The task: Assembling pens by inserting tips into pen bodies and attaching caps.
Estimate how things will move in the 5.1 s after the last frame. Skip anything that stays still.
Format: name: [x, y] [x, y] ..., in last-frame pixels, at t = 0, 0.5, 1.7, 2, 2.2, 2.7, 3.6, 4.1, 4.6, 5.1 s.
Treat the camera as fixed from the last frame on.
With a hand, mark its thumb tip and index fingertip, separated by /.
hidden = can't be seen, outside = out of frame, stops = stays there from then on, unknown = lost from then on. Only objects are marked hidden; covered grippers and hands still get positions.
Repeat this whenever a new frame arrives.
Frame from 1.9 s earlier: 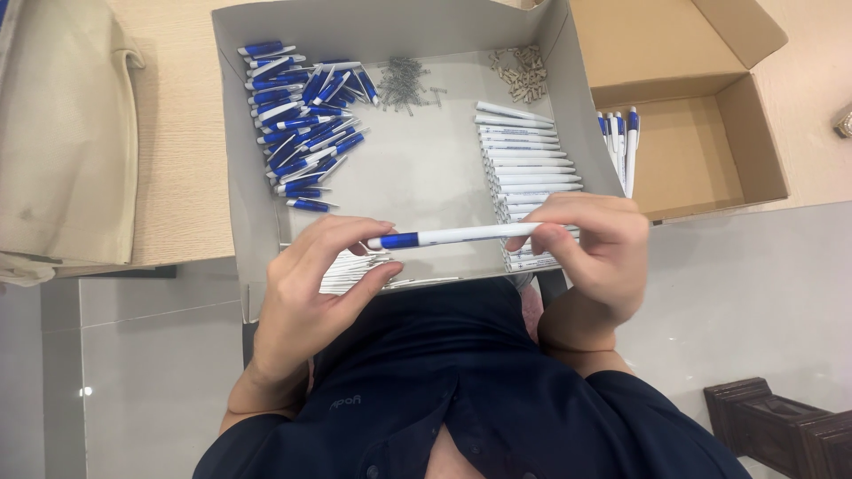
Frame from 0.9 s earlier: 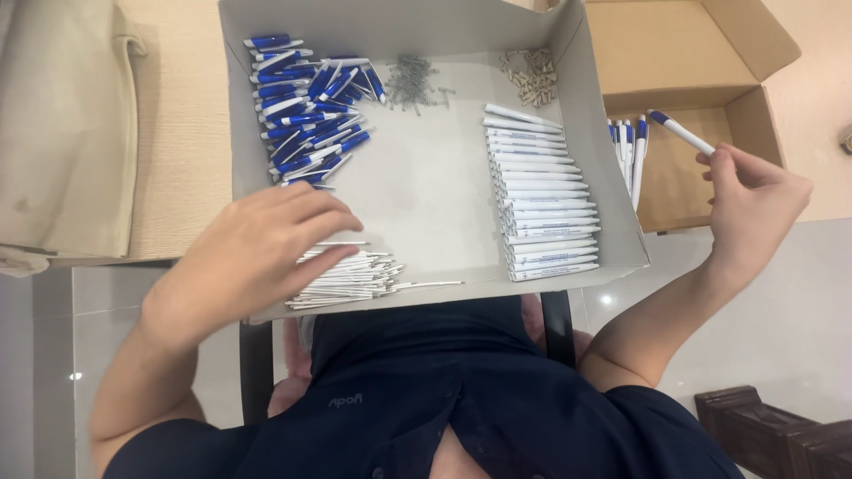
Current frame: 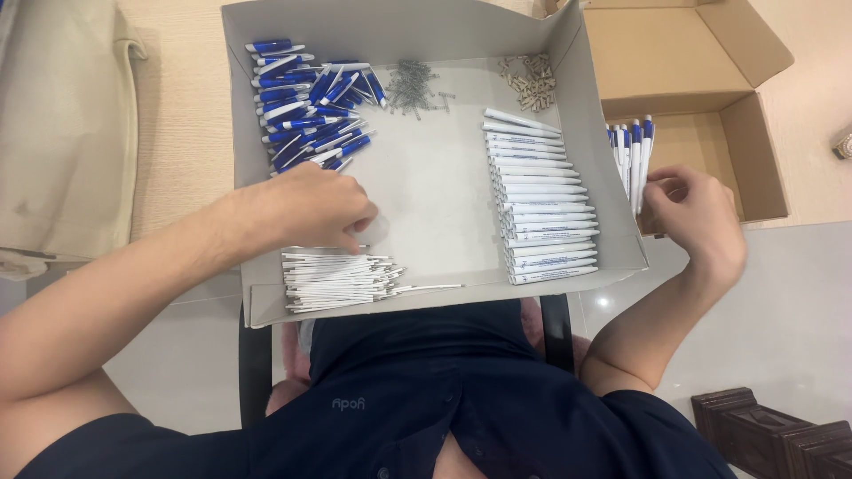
white pen with blue cap: [644, 162] [644, 157] [641, 198] stops
thin white ink refill: [357, 246] hidden hidden hidden hidden hidden [396, 198] [422, 200] [432, 218] [445, 228]
small metal spring: hidden hidden hidden hidden hidden hidden [424, 166] [436, 201] [439, 218] [449, 228]
left hand: [354, 246]/[338, 235] [334, 233]/[333, 247] [343, 227]/[331, 234] [339, 221]/[328, 239] [329, 221]/[327, 240] [319, 230]/[322, 249] [392, 201]/[379, 196] [415, 200]/[387, 203] [419, 205]/[397, 218] [409, 216]/[430, 226]
right hand: [661, 198]/[644, 192] [649, 166]/[646, 154] [516, 101]/[520, 107] [477, 94]/[479, 93] [462, 88]/[464, 83] [461, 83]/[463, 85] [430, 166]/[435, 158] [451, 216]/[447, 206] [452, 230]/[442, 213] [452, 240]/[439, 221]

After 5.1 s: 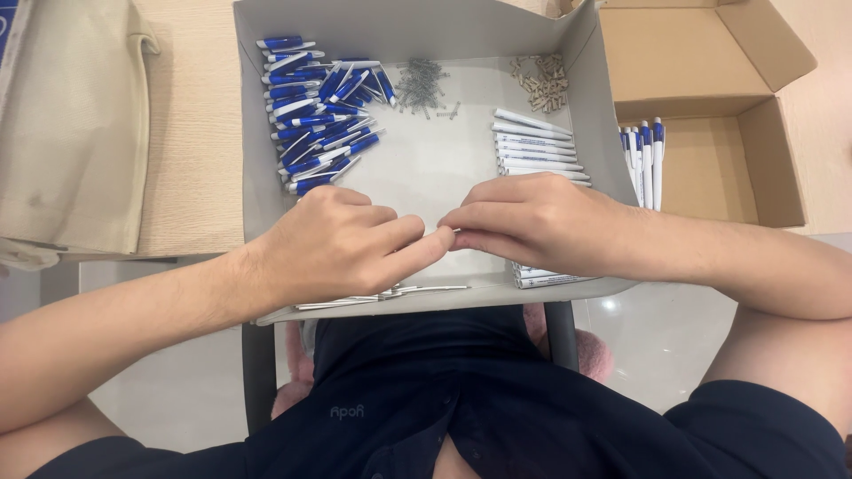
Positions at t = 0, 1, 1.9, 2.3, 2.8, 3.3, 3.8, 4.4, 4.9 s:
white printed pen barrel: [532, 121] [506, 116] [509, 115] [498, 209] [491, 238] [475, 241] [461, 248] hidden hidden
left hand: [417, 218]/[437, 228] [418, 233]/[419, 231] [415, 234]/[413, 232] [423, 226]/[417, 227] [410, 216]/[431, 233] [434, 223]/[432, 240] [406, 205]/[427, 235] [412, 205]/[429, 227] [403, 197]/[422, 226]
right hand: [459, 243]/[447, 224] [515, 109]/[520, 107] [507, 116]/[509, 107] [497, 209]/[483, 198] [478, 242]/[472, 228] [464, 256]/[453, 238] [539, 82]/[542, 87] [559, 93]/[551, 105] [558, 96]/[551, 111]

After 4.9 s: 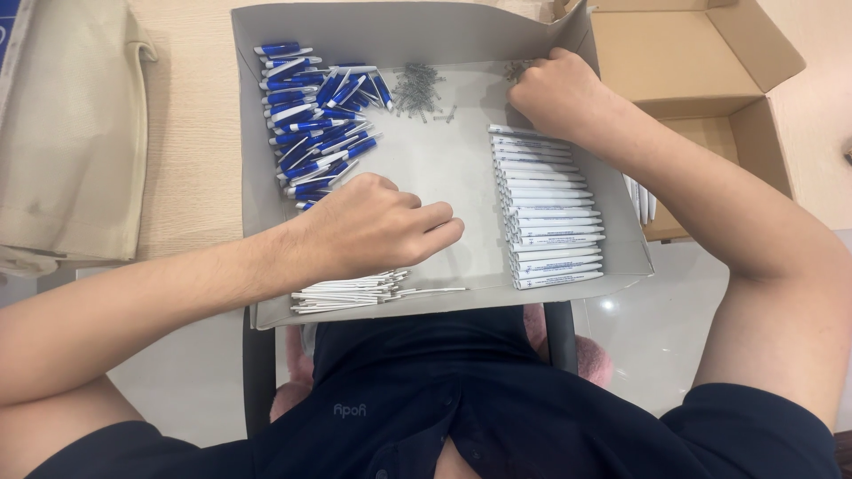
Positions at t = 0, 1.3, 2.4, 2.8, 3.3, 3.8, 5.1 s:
white printed pen barrel: hidden [456, 239] [447, 235] [468, 229] [498, 221] hidden [543, 228]
left hand: [402, 199]/[421, 228] [454, 247]/[463, 230] [446, 241]/[446, 237] [371, 162]/[362, 160] [270, 130]/[280, 148] [286, 142]/[286, 160] [439, 230]/[433, 201]
right hand: [553, 98]/[546, 113] [474, 237]/[460, 231] [461, 234]/[454, 239] [454, 233]/[449, 232] [455, 237]/[441, 229] [457, 229]/[445, 222] [492, 204]/[463, 195]

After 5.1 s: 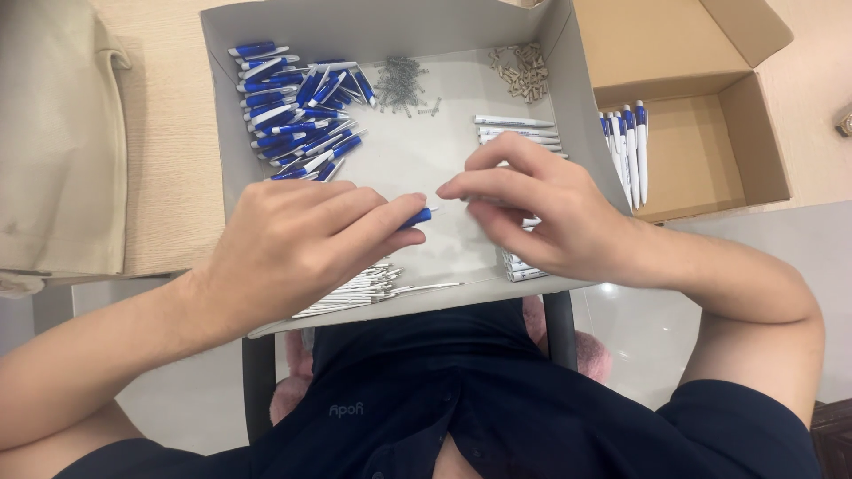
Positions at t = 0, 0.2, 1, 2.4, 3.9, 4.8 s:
white printed pen barrel: [528, 222] [513, 226] [463, 235] [466, 260] [480, 251] [482, 262]
blue pen cap with white clip: [415, 217] [427, 229] [441, 237] [381, 275] [389, 274] [392, 282]
left hand: [422, 230]/[414, 201] [429, 242]/[423, 208] [438, 249]/[431, 226] [385, 283]/[403, 255] [400, 291]/[398, 266] [401, 293]/[403, 272]
right hand: [476, 199]/[446, 192] [472, 220]/[451, 202] [453, 255]/[434, 204] [530, 250]/[525, 238] [528, 248]/[533, 226] [531, 246]/[522, 250]

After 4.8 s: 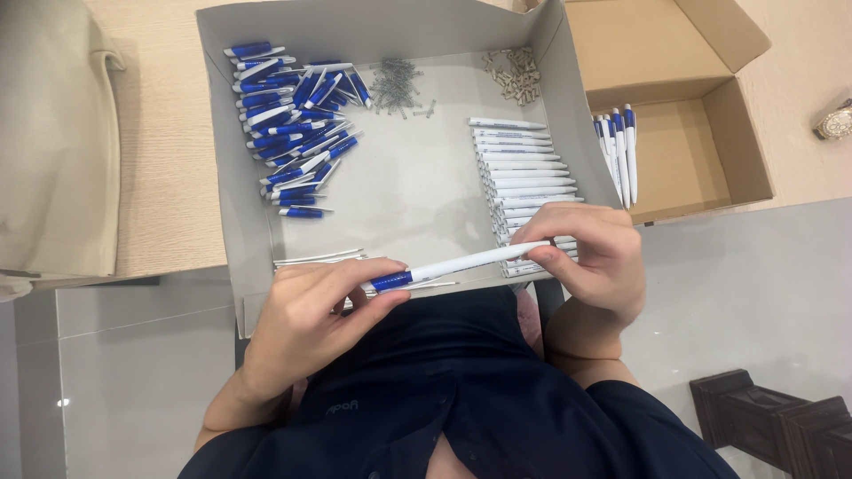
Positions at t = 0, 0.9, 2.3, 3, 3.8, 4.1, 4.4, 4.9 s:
left hand: [399, 292]/[401, 270] [397, 285]/[400, 270] [397, 288]/[401, 270] [388, 280]/[391, 271] [397, 283]/[397, 266] [399, 285]/[399, 268] [387, 277]/[394, 269] [389, 278]/[396, 266]
right hand: [527, 244]/[518, 248] [509, 255]/[511, 215] [530, 238]/[525, 273] [513, 244]/[515, 239] [513, 242]/[509, 244] [513, 242]/[509, 243] [504, 253]/[487, 250] [499, 255]/[486, 257]

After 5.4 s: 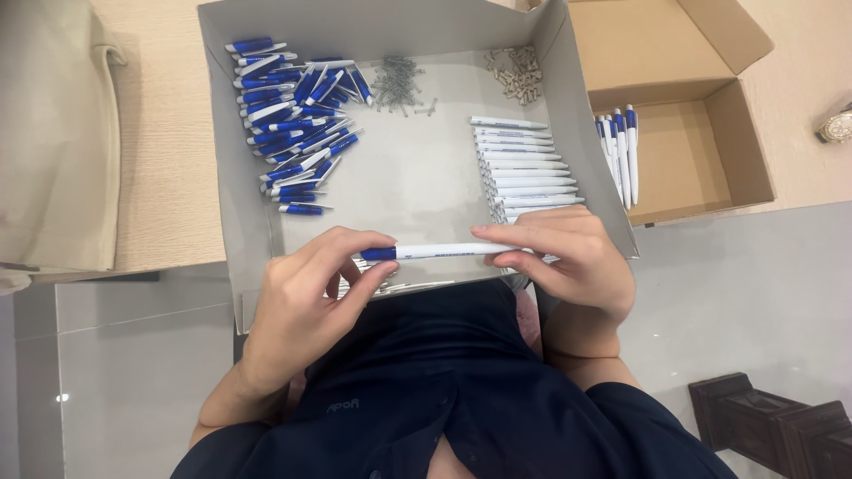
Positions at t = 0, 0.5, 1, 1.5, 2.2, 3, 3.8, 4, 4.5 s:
white printed pen barrel: [463, 249] [557, 166] [709, 91] [623, 153] [621, 150] [622, 163] hidden hidden hidden
blue pen cap with white clip: [378, 254] [510, 125] [712, 26] [602, 110] [620, 123] [621, 124] hidden hidden hidden
thin white ink refill: hidden hidden [335, 251] [335, 251] hidden hidden [373, 264] stops
left hand: [386, 261]/[391, 242] [366, 269]/[334, 240] [329, 265]/[320, 252] [301, 241]/[305, 250] [329, 286]/[330, 258] [310, 245]/[333, 260] [360, 273]/[349, 257] [377, 272]/[358, 252] [374, 271]/[350, 259]
right hand: [495, 253]/[477, 235] [595, 197]/[565, 194] [714, 127]/[696, 134] [638, 176]/[635, 183] [616, 200]/[611, 201] [640, 165]/[633, 159] [537, 142]/[537, 140] [483, 136]/[490, 129] [455, 113]/[462, 108]

